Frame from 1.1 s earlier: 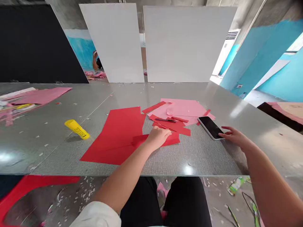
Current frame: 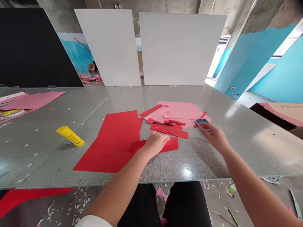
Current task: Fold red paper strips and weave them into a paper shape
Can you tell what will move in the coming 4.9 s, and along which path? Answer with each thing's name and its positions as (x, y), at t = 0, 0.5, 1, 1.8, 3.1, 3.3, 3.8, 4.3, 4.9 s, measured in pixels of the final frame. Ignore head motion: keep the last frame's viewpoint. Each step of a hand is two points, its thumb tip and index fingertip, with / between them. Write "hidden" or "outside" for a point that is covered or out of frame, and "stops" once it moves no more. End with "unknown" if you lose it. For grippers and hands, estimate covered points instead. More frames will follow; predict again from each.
wide creased red paper piece: (158, 146) (162, 145) (170, 138) (163, 133) (166, 134) (169, 133) (174, 145) (178, 150) (176, 150)
left hand: (169, 138)/(167, 143) (165, 137)/(164, 143) (142, 125)/(143, 125) (152, 132)/(153, 131) (170, 138)/(167, 132) (168, 139)/(163, 128) (169, 139)/(166, 126) (164, 130)/(161, 119) (163, 135)/(166, 130)
right hand: (201, 129)/(199, 126) (178, 135)/(176, 137) (187, 133)/(186, 135) (168, 142)/(165, 129) (176, 136)/(170, 135) (180, 136)/(180, 124) (183, 145)/(180, 143) (174, 128)/(171, 127) (173, 124)/(175, 128)

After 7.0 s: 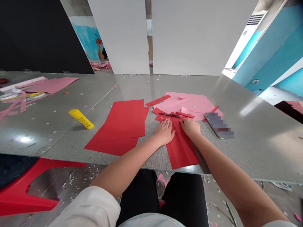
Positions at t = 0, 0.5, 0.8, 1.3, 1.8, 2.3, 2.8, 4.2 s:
right hand: (181, 121)/(183, 123) (182, 121)/(183, 123) (182, 121)/(183, 124) (181, 123)/(184, 128) (183, 122)/(184, 124) (183, 122)/(185, 124) (183, 122)/(185, 124) (185, 126)/(187, 129)

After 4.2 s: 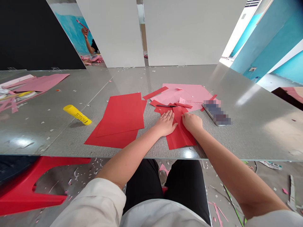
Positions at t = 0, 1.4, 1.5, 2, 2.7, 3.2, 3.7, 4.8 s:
right hand: (183, 116)/(185, 119) (186, 117)/(188, 120) (186, 117)/(188, 119) (186, 117)/(187, 120) (185, 117)/(188, 122) (188, 122)/(189, 125) stops

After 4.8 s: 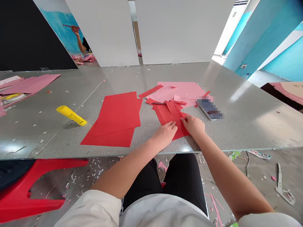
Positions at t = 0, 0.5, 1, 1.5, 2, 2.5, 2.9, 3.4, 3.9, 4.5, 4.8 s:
left hand: (170, 131)/(175, 128) (171, 133)/(176, 128) (170, 134)/(177, 130) (176, 134)/(180, 133) stops
right hand: (182, 118)/(185, 123) (183, 120)/(186, 123) (185, 121)/(188, 127) (186, 122)/(188, 127) (186, 122)/(189, 127) (187, 122)/(189, 126) (187, 122)/(189, 126) (188, 122)/(189, 126) (187, 124)/(190, 129) stops

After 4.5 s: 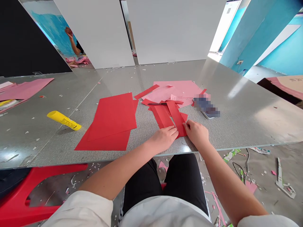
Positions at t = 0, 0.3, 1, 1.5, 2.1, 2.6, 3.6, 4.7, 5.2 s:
narrow red paper strip: hidden hidden (177, 117) (178, 111) (165, 101) (165, 102) stops
left hand: (173, 135)/(178, 133) (173, 136)/(178, 132) (173, 135)/(177, 134) (177, 119)/(178, 120) (168, 112)/(168, 113) (168, 113)/(167, 114) (168, 115)/(166, 116) (165, 112)/(166, 116) (169, 114)/(169, 116)
right hand: (185, 124)/(187, 129) (185, 124)/(187, 129) (186, 123)/(187, 127) (184, 108)/(184, 113) (169, 101)/(171, 105) stops

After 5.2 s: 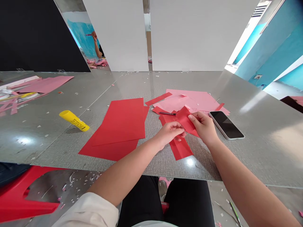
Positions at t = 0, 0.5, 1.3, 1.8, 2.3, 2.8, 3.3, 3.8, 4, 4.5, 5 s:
wide creased red paper piece: (178, 141) (178, 141) (177, 141) (181, 147) (179, 149) (184, 150) (189, 152) (186, 151) (184, 151) (187, 158) (188, 158)
narrow red paper strip: (185, 119) (192, 116) (146, 108) (149, 124) (149, 124) (149, 124) (149, 124) (141, 127) (141, 131) (178, 147) (184, 149)
left hand: (185, 130)/(185, 131) (181, 124)/(181, 126) (148, 118)/(153, 113) (174, 146)/(176, 135) (190, 189)/(185, 154) (187, 192)/(181, 158) (192, 188)/(186, 158) (190, 184)/(185, 160) (189, 183)/(185, 159) (183, 183)/(181, 160) (183, 184)/(180, 162)
right hand: (189, 116)/(189, 120) (197, 112)/(196, 117) (168, 142)/(173, 130) (193, 159)/(184, 138) (204, 171)/(201, 152) (197, 138)/(195, 129) (185, 125)/(184, 121) (153, 135)/(153, 128) (157, 136)/(153, 129) (189, 140)/(184, 140) (195, 144)/(191, 142)

